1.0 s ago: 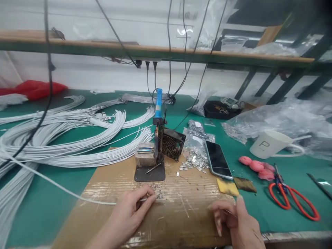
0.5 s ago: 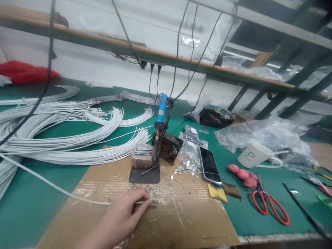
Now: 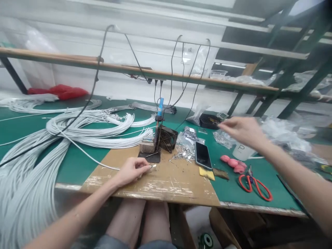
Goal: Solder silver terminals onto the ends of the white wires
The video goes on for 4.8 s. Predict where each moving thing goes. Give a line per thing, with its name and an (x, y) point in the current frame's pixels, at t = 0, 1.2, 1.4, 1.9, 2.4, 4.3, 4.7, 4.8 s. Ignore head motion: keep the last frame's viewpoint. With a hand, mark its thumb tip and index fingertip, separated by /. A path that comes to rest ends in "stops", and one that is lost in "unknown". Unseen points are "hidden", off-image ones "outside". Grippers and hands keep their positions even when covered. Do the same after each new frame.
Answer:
white wire with silver terminal: (89, 158) (100, 154) (101, 153) (96, 149) (95, 151) (95, 156) (103, 143) (106, 142)
right hand: (225, 116)/(222, 122) (189, 143)/(190, 139) stops

